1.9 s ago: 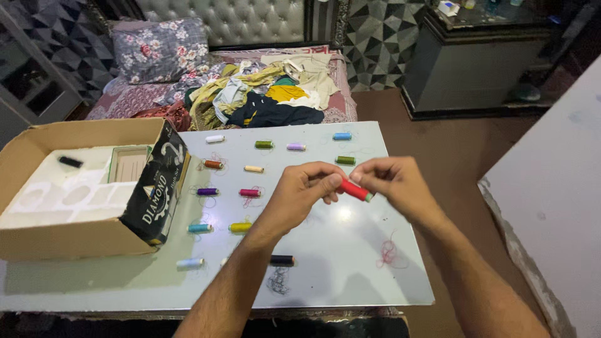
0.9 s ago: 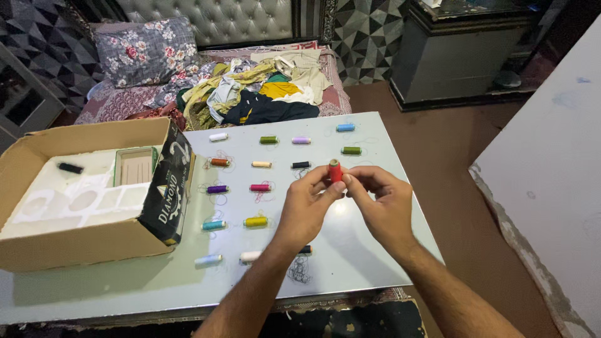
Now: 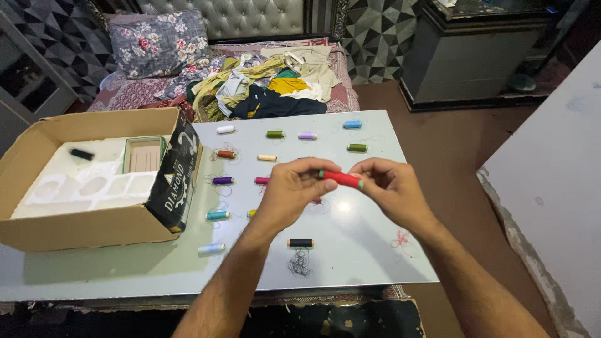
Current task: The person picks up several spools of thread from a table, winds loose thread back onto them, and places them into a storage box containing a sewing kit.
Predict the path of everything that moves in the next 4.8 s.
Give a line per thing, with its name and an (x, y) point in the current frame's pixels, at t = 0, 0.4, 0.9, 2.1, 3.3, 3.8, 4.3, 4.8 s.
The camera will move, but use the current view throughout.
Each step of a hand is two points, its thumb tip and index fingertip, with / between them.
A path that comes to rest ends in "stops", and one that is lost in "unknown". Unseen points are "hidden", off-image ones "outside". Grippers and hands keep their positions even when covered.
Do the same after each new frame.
red thread spool: (341, 179) (332, 178) (336, 168) (337, 170) (345, 174) (327, 156) (321, 156) (321, 156)
left hand: (334, 185)/(336, 170) (332, 184)/(331, 170) (335, 176)/(334, 163) (338, 176)/(335, 165) (346, 181)/(353, 165) (325, 160)/(332, 149) (320, 161)/(327, 148) (320, 161)/(325, 148)
right hand: (354, 179)/(349, 175) (350, 193)/(348, 186) (353, 196)/(349, 189) (352, 190)/(351, 186) (358, 181)/(353, 185) (359, 209)/(366, 199) (332, 215)/(348, 207) (332, 210)/(333, 201)

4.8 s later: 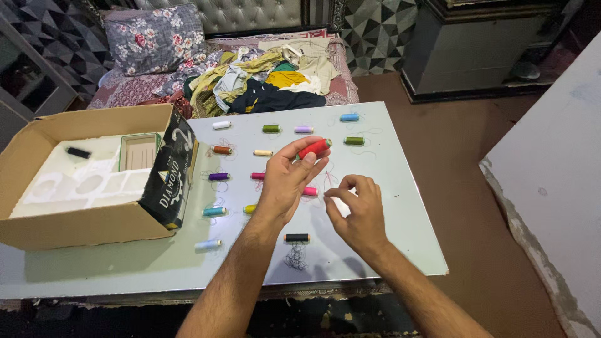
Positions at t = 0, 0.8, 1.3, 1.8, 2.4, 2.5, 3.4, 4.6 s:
red thread spool: (315, 148) (267, 147) (249, 149) (231, 151) (218, 139) (248, 141) (324, 156) (341, 181)
left hand: (314, 153)/(320, 140) (268, 150)/(271, 140) (239, 151)/(251, 148) (224, 144)/(237, 157) (208, 132)/(225, 146) (236, 131)/(249, 143) (318, 152)/(327, 155) (339, 186)/(342, 174)
right hand: (327, 202)/(328, 194) (432, 174)/(428, 173) (434, 173)/(434, 175) (471, 175)/(465, 175) (452, 179)/(448, 179) (431, 186)/(430, 174) (348, 189)/(339, 185) (356, 198)/(356, 191)

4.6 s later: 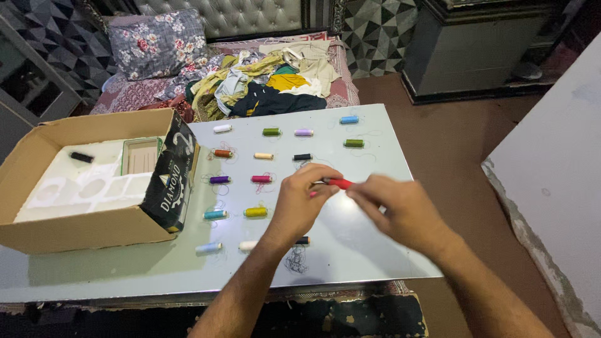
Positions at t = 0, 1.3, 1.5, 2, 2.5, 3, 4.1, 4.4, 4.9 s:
red thread spool: (340, 184) (341, 179) (341, 189) (347, 191) (344, 197) (337, 188) (348, 202) (339, 189) (343, 200)
left hand: (338, 188)/(341, 176) (332, 187)/(331, 172) (333, 194)/(336, 182) (337, 200)/(337, 185) (335, 203)/(337, 190) (328, 195)/(330, 182) (334, 206)/(336, 196) (326, 196)/(327, 183) (331, 205)/(333, 195)
right hand: (354, 200)/(354, 194) (341, 224)/(338, 219) (347, 216)/(344, 209) (355, 202)/(349, 199) (361, 193)/(356, 185) (337, 229)/(336, 224) (357, 187)/(350, 180) (342, 219)/(337, 214) (358, 183)/(353, 177)

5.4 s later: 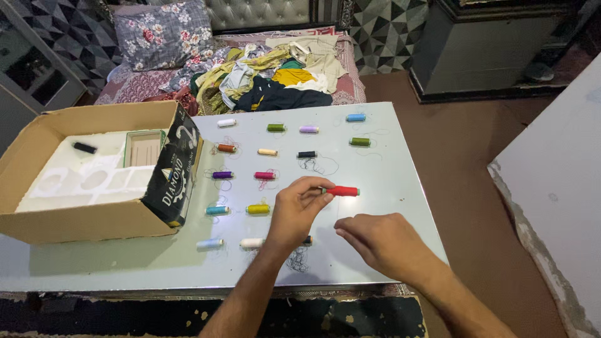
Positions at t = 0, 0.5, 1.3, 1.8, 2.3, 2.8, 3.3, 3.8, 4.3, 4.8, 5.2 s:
red thread spool: (341, 191) (352, 206) (349, 204) (335, 193) (339, 195) (344, 203) (335, 190) (344, 198) (335, 195) (341, 197) (335, 196)
left hand: (331, 197)/(332, 187) (339, 211)/(342, 199) (336, 208)/(339, 198) (324, 198)/(327, 189) (326, 200)/(326, 188) (331, 206)/(334, 196) (324, 196)/(325, 186) (332, 203)/(334, 191) (328, 200)/(330, 191) stops
right hand: (340, 235)/(340, 230) (360, 188)/(355, 178) (357, 185)/(353, 181) (333, 221)/(335, 215) (345, 208)/(341, 201) (351, 189)/(348, 183) (330, 226)/(330, 221) (354, 190)/(347, 190) (341, 200)/(338, 194) (341, 208)/(334, 205) (342, 204)/(340, 198)

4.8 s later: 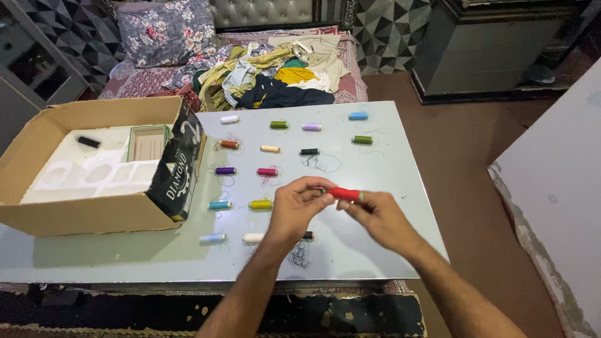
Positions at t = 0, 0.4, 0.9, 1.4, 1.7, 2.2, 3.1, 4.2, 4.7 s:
right hand: (344, 206)/(337, 203) (345, 201)/(343, 195) (356, 193)/(351, 199) (337, 211)/(334, 210) (354, 188)/(350, 189) (346, 204)/(341, 206) (352, 210)/(348, 219) (337, 212)/(340, 211) (346, 193)/(341, 196)

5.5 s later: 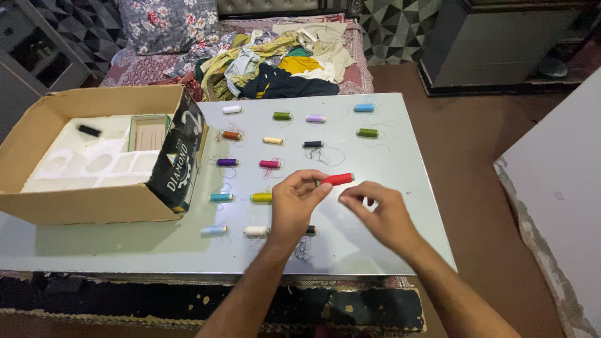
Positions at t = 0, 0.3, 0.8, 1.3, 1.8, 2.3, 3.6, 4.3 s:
red thread spool: (336, 179) (344, 196) (343, 179) (350, 188) (352, 197) (236, 221) (23, 191) (70, 141)
left hand: (329, 187)/(326, 176) (337, 198)/(336, 190) (333, 186)/(330, 176) (342, 192)/(338, 178) (344, 203)/(338, 189) (221, 230)/(214, 217) (12, 197)/(9, 179) (6, 140)/(8, 132)
right hand: (345, 202)/(344, 198) (350, 191)/(351, 187) (345, 198)/(346, 183) (364, 197)/(366, 179) (368, 200)/(366, 186) (251, 224)/(248, 208) (40, 199)/(37, 181) (68, 147)/(74, 143)

